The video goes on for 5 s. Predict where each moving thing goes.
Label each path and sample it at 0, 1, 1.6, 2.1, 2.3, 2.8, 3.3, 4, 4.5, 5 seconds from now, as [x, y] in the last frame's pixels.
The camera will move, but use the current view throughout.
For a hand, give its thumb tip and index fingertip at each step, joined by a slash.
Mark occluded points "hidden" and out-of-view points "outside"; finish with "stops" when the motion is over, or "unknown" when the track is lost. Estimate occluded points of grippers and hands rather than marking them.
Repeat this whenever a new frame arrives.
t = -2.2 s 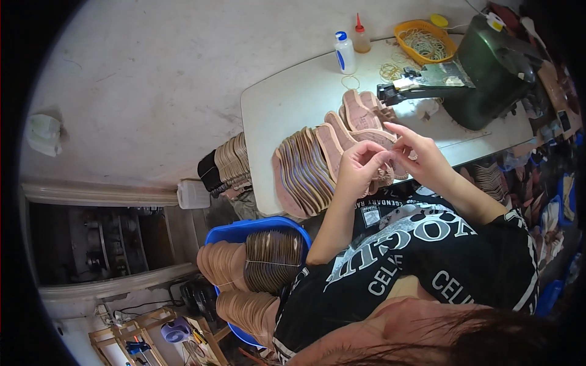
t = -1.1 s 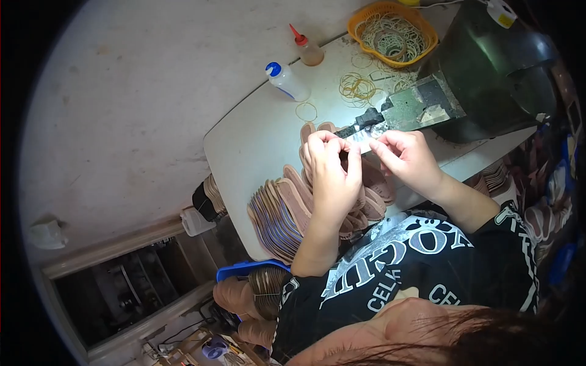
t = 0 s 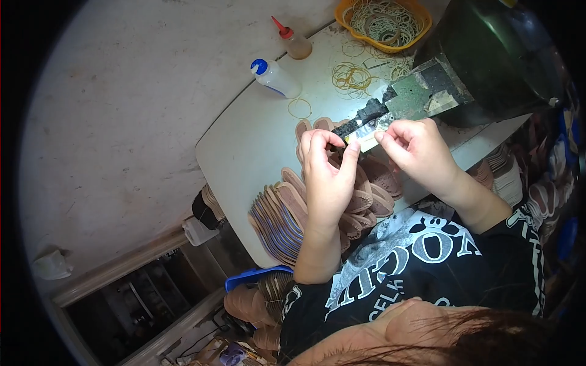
pink insole with beige edging: [293, 203] [293, 203] [293, 203] [293, 203] [293, 203] [293, 203] [293, 203] [313, 214] [320, 223] [343, 206]
left hand: [354, 146]/[340, 150] [351, 174]/[356, 139] [338, 172]/[349, 138] [325, 170]/[322, 137] [334, 179]/[354, 148] [333, 174]/[345, 142] [350, 155]/[362, 129] [305, 204]/[281, 202] [316, 209]/[309, 214] [329, 192]/[319, 190]
right hand: [382, 138]/[391, 150] [396, 158]/[386, 147] [392, 160]/[385, 154] [391, 156]/[383, 151] [402, 150]/[400, 147] [401, 158]/[395, 152] [388, 156]/[381, 148] [407, 214]/[403, 207] [378, 232]/[374, 227] [370, 204]/[352, 197]

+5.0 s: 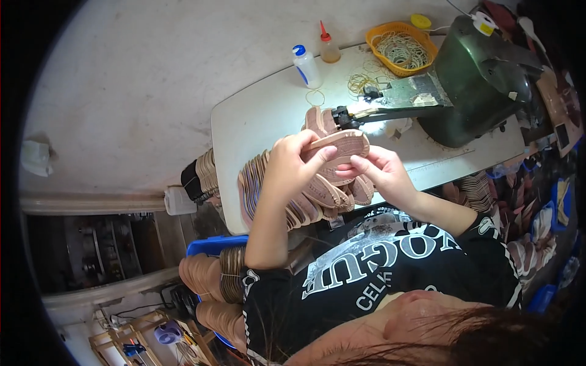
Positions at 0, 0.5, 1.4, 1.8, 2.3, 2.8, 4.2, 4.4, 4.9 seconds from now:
pink insole with beige edging: [333, 154] [340, 113] [319, 123] [350, 150] [373, 163] [371, 170] [351, 175] [334, 187] [278, 202]
left hand: [323, 149]/[316, 146] [337, 113]/[330, 110] [326, 124]/[321, 132] [363, 167]/[348, 127] [385, 181]/[378, 145] [385, 194]/[384, 162] [350, 177]/[358, 158] [336, 178]/[349, 161] [282, 185]/[294, 171]
right hand: [355, 160]/[342, 153] [355, 125]/[337, 135] [352, 125]/[342, 145] [361, 152]/[355, 141] [398, 165]/[401, 127] [399, 175]/[372, 144] [363, 174]/[357, 152] [362, 171]/[359, 162] [295, 129]/[309, 124]

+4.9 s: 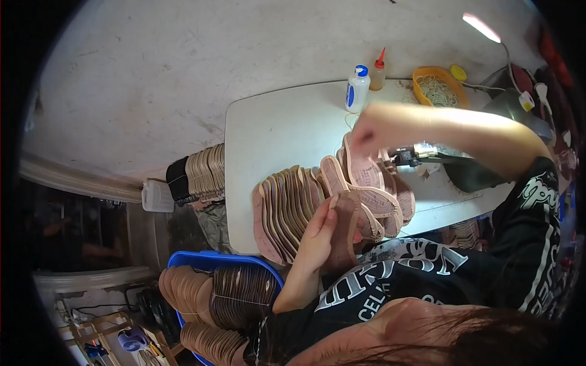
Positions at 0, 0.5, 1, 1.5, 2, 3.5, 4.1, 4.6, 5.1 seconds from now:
white glue bottle with blue cap: [357, 91] [363, 88] [369, 76] [388, 124] [377, 124] [366, 117] [369, 122] [367, 119] [364, 103]
pink insole with beige edging: [343, 231] [328, 214] [346, 208] [376, 211] [381, 211] [383, 208] [383, 206] [383, 203] [369, 205]
left hand: [332, 209]/[342, 195] [304, 201]/[313, 186] [334, 203]/[312, 171] [341, 197]/[333, 155] [343, 193]/[343, 157] [322, 186]/[360, 155] [322, 182]/[370, 161] [320, 179]/[369, 157] [304, 182]/[355, 155]
right hand: [362, 152]/[372, 149] [367, 98]/[362, 78] [384, 75]/[362, 54] [407, 149]/[373, 103] [404, 132]/[372, 106] [395, 129]/[361, 98] [395, 134]/[365, 103] [391, 133]/[360, 100] [378, 114]/[347, 75]

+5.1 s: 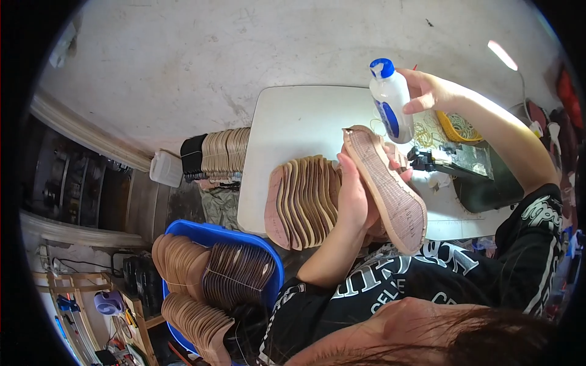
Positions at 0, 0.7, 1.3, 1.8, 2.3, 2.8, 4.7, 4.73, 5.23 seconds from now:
white glue bottle with blue cap: [392, 102] [389, 88] [380, 91] stops
pink insole with beige edging: [386, 188] [347, 201] [372, 195] [396, 212] [409, 218] [412, 214] [444, 202] [444, 202] [445, 208]
left hand: [332, 156]/[379, 143] [296, 178]/[338, 164] [341, 163]/[361, 151] [399, 167]/[397, 160] [412, 172]/[414, 173] [416, 185]/[413, 167] [452, 221]/[450, 174] [451, 221]/[450, 174] [452, 225]/[457, 183]
right hand: [403, 112]/[380, 78] [387, 92]/[392, 82] [385, 205]/[383, 203] [399, 235]/[387, 228] [409, 242]/[400, 240] [413, 239]/[401, 235] [466, 205]/[461, 203] [466, 206]/[461, 203] [463, 213]/[458, 211]

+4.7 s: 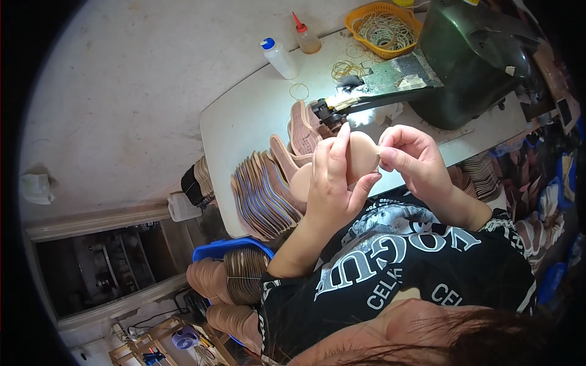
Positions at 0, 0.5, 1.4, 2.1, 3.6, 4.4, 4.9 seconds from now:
pink insole with beige edging: [350, 163] [348, 173] [346, 172] [353, 194] [317, 163] [309, 165] [318, 168]
left hand: [381, 177]/[345, 125] [380, 184]/[354, 134] [363, 180]/[348, 140] [346, 166]/[373, 174] [304, 171]/[300, 153] [275, 161]/[275, 156] [290, 165]/[297, 166]
right hand: [386, 155]/[381, 152] [377, 170]/[374, 167] [364, 174]/[364, 178] [366, 171]/[367, 164] [376, 160]/[367, 156] [340, 179]/[350, 191] [347, 184]/[338, 180]

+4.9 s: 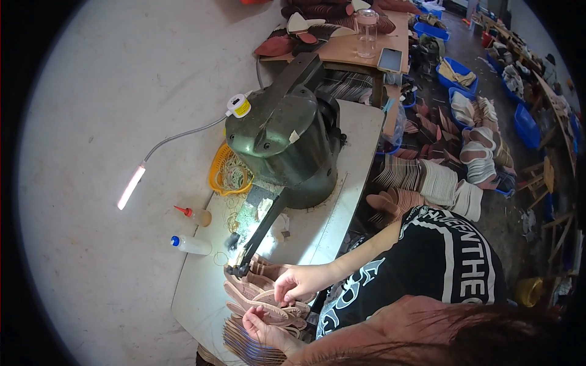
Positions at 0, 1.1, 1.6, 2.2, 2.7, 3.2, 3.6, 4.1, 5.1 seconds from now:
left hand: [247, 314]/[252, 310] [263, 307]/[264, 304] [274, 299]/[277, 300] [281, 296]/[280, 298] [284, 299]/[284, 300] [285, 295]/[287, 295] [285, 295]/[284, 295] [283, 293]/[282, 296] [260, 327]/[246, 332]
right hand: [285, 300]/[279, 302] [283, 301]/[281, 305] [290, 300]/[294, 302] [288, 293]/[295, 297] [292, 300]/[294, 298] [286, 292]/[291, 289] [286, 293]/[290, 292] [283, 291]/[288, 292] [286, 305]/[288, 302]

